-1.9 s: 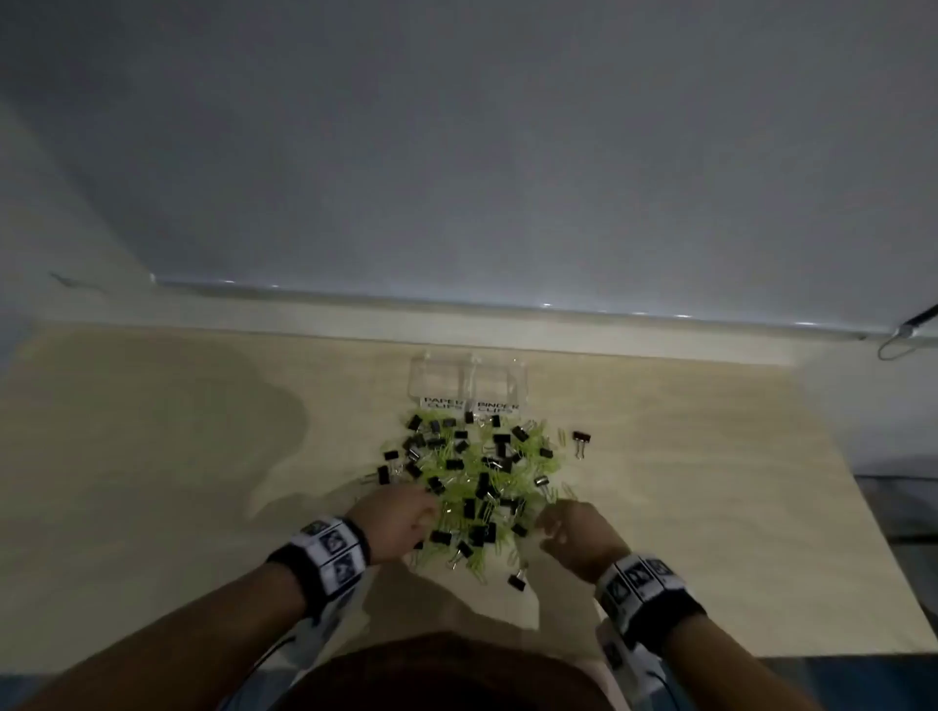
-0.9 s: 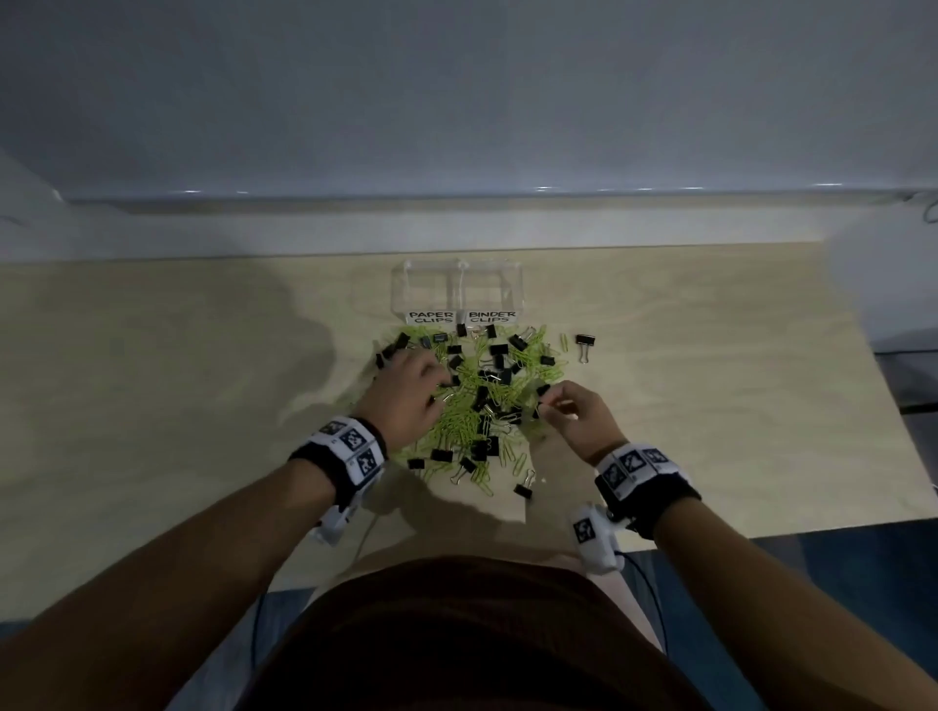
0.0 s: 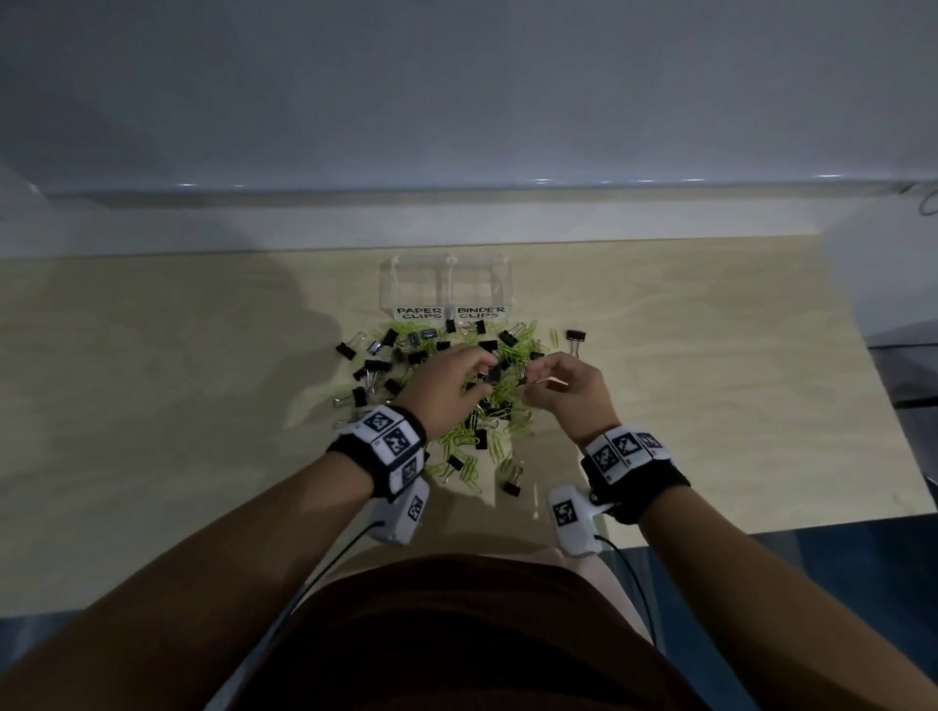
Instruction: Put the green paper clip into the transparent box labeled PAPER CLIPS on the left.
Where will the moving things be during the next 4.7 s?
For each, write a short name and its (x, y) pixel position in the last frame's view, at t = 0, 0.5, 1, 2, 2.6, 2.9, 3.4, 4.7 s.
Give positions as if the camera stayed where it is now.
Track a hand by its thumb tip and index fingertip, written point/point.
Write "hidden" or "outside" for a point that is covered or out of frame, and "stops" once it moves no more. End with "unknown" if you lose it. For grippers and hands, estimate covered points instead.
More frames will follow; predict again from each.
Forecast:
black binder clip: (510, 487) (510, 487) (510, 487) (510, 487) (510, 487) (514, 493) (557, 459) (557, 459)
black binder clip: (525, 381) (586, 382) stops
left hand: (490, 384)/(495, 362) (479, 424)/(484, 405) (462, 407)/(463, 403) (455, 463)/(463, 451) (416, 446)/(420, 430) (406, 462)/(420, 448) (440, 449)/(436, 412) (413, 277)/(408, 265)
right hand: (521, 393)/(530, 376) (521, 417)/(518, 404) (526, 412)/(515, 406) (495, 452)/(487, 426) (534, 441)/(539, 415) (510, 503)/(505, 489) (461, 457)/(462, 430) (441, 287)/(433, 267)

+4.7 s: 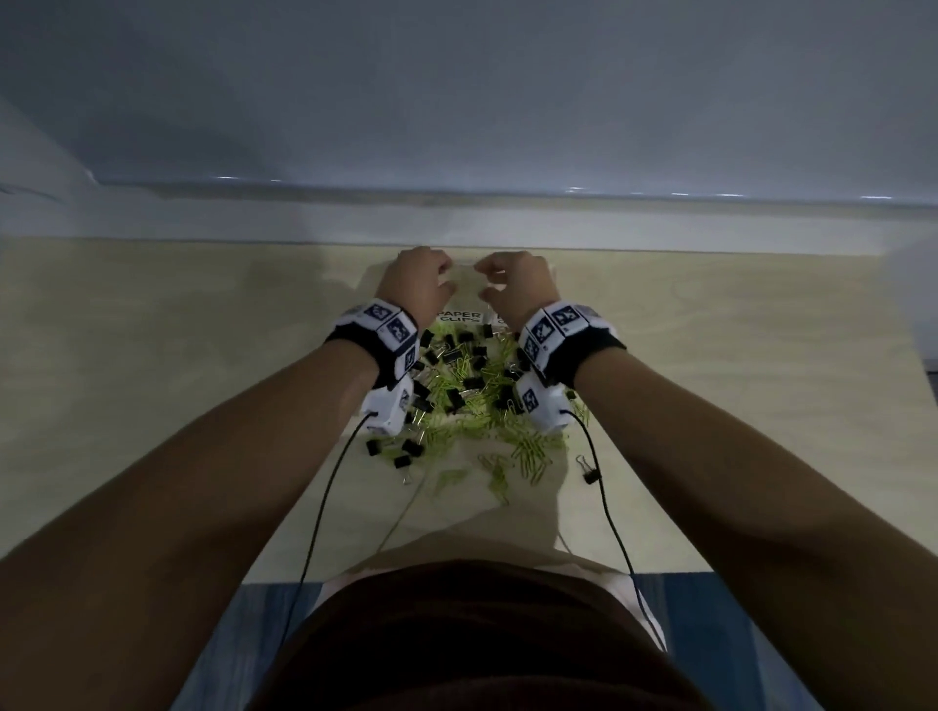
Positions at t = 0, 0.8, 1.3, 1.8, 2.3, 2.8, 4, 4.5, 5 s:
bunch of green paper clips: hidden hidden (476, 353) (459, 285) hidden hidden hidden hidden hidden
left hand: (456, 280)/(451, 267) (486, 421)/(491, 415) (478, 365)/(477, 361) (454, 286)/(456, 271) (521, 443)/(494, 399) (494, 427)/(500, 409) (507, 368)/(499, 339) (418, 377)/(426, 361) (459, 418)/(463, 406)
right hand: (484, 293)/(478, 271) (536, 460)/(528, 445) (518, 409)/(518, 407) (483, 291)/(482, 274) (584, 425)/(572, 414) (558, 410)/(542, 401) (503, 364)/(510, 358) (507, 352)/(508, 350) (506, 323)/(496, 322)

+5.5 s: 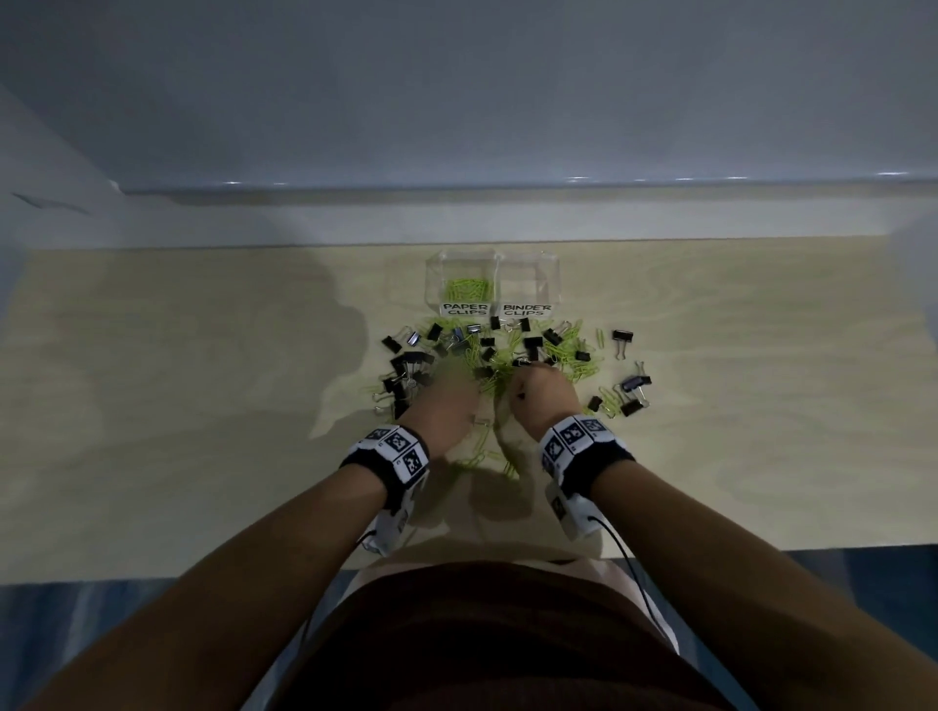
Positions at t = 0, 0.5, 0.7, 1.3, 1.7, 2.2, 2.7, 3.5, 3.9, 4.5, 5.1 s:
left hand: (470, 422)/(474, 408) (432, 363)/(427, 352) (481, 390)/(459, 370) (421, 360)/(417, 369) (460, 442)/(471, 392) (467, 400)/(481, 391) (465, 326)/(464, 320) (483, 373)/(484, 355) (460, 348)/(460, 344) (488, 424)/(483, 376) (482, 433)/(484, 400)
right hand: (523, 389)/(515, 393) (598, 360)/(595, 364) (564, 392)/(560, 383) (587, 377)/(577, 379) (522, 448)/(544, 396) (509, 411)/(504, 409) (515, 335)/(510, 336) (508, 381)/(503, 373) (540, 382)/(521, 376) (498, 414)/(485, 374) (508, 437)/(497, 398)

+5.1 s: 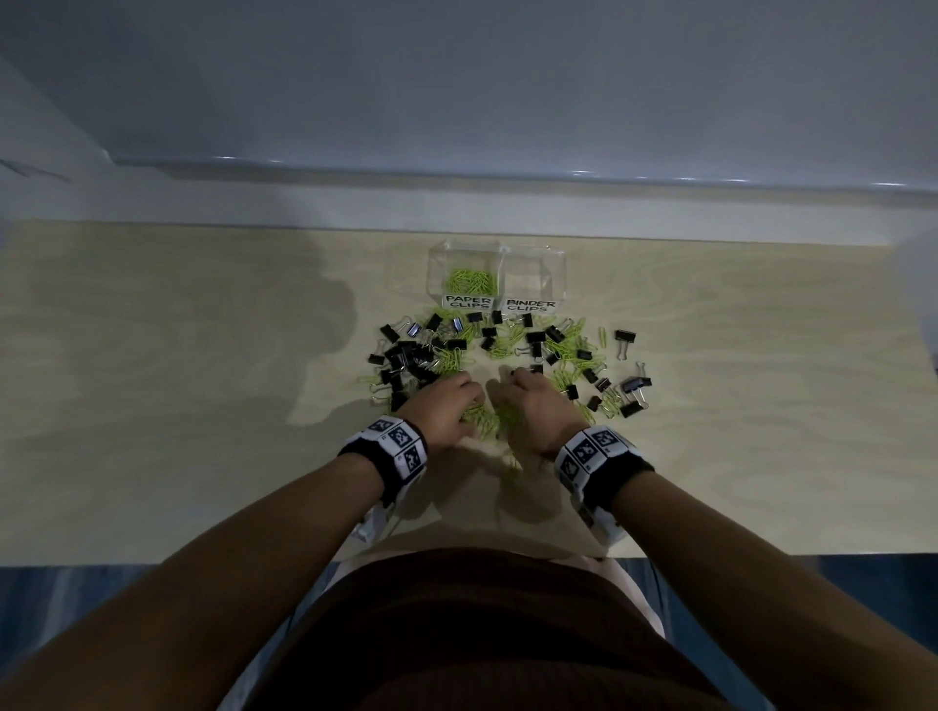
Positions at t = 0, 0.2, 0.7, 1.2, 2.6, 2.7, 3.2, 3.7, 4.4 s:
black binder clip: hidden hidden hidden hidden (566, 378) (583, 371) hidden hidden hidden
bunch of green paper clips: (487, 418) (490, 403) (487, 343) (484, 281) hidden hidden hidden hidden hidden
left hand: (480, 428)/(483, 395) (477, 401)/(478, 392) (469, 315)/(467, 316) (473, 266)/(476, 251) (513, 395)/(510, 378) (506, 381)/(499, 368) (529, 358)/(539, 326) (525, 361)/(530, 346) (564, 367)/(578, 354)
right hand: (506, 434)/(497, 394) (515, 407)/(503, 391) (515, 329)/(514, 330) (516, 284)/(508, 278) (560, 387)/(557, 371) (576, 378)/(578, 362) (614, 378)/(605, 367) (604, 388)/(599, 382) (602, 394)/(606, 389)

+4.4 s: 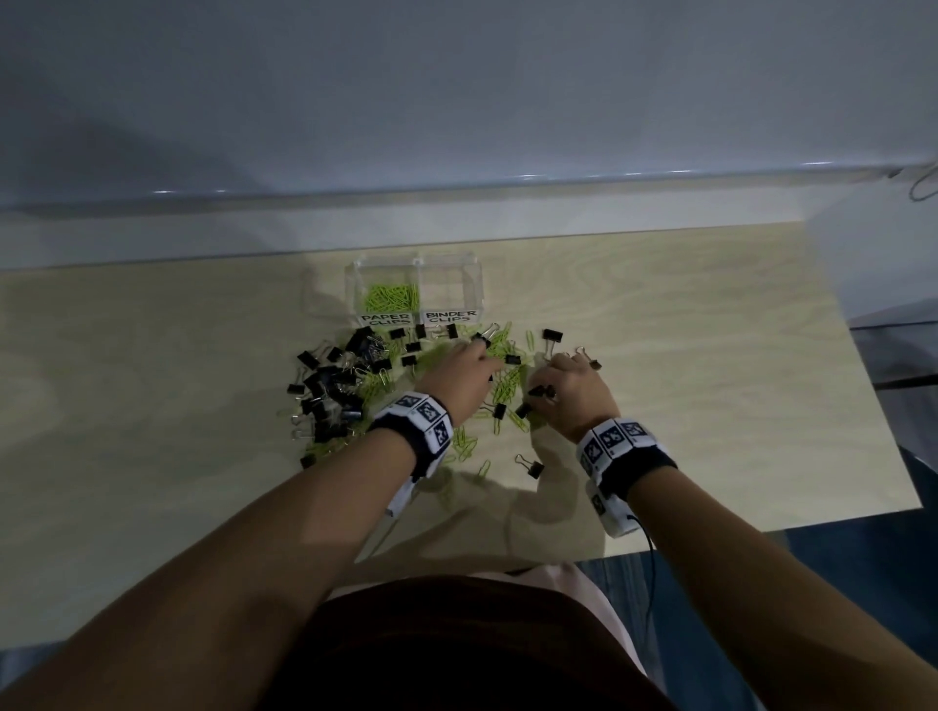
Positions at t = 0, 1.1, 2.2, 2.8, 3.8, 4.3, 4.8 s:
left hand: (489, 377)/(503, 362) (500, 413)/(500, 399) (473, 340)/(478, 332) (492, 375)/(504, 335) (465, 390)/(501, 363) (517, 390)/(549, 362) (455, 413)/(475, 379)
right hand: (532, 399)/(536, 393) (515, 415)/(521, 407) (513, 415)/(500, 409) (523, 360)/(527, 359) (546, 390)/(533, 378) (578, 401)/(570, 399) (530, 418)/(530, 422)

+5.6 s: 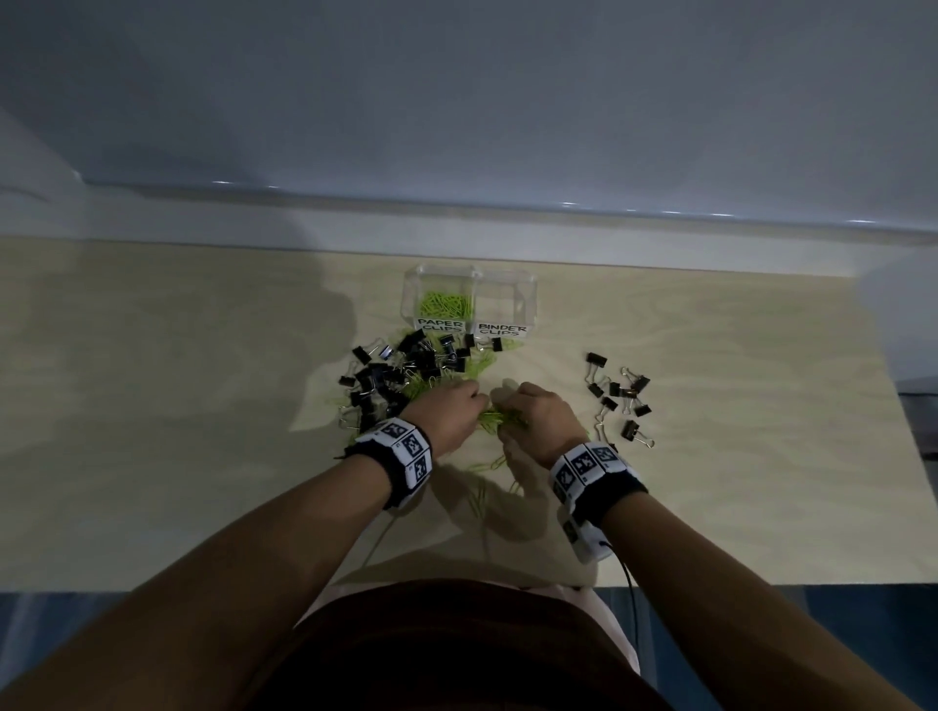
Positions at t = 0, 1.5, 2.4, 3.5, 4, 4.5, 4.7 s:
bunch of green paper clips: (494, 419) (477, 422) (439, 292) hidden hidden hidden hidden
bunch of green paper clips: hidden hidden hidden (473, 414) (462, 359) (452, 301) hidden
left hand: (473, 412)/(479, 402) (473, 430)/(473, 406) (423, 282)/(430, 282) (453, 429)/(461, 420) (445, 372)/(451, 364) (437, 301)/(444, 277) (469, 414)/(480, 399)
right hand: (508, 428)/(495, 404) (492, 437)/(479, 405) (455, 293)/(449, 286) (489, 439)/(475, 424) (489, 401)/(485, 403) (479, 310)/(471, 297) (545, 380)/(535, 373)

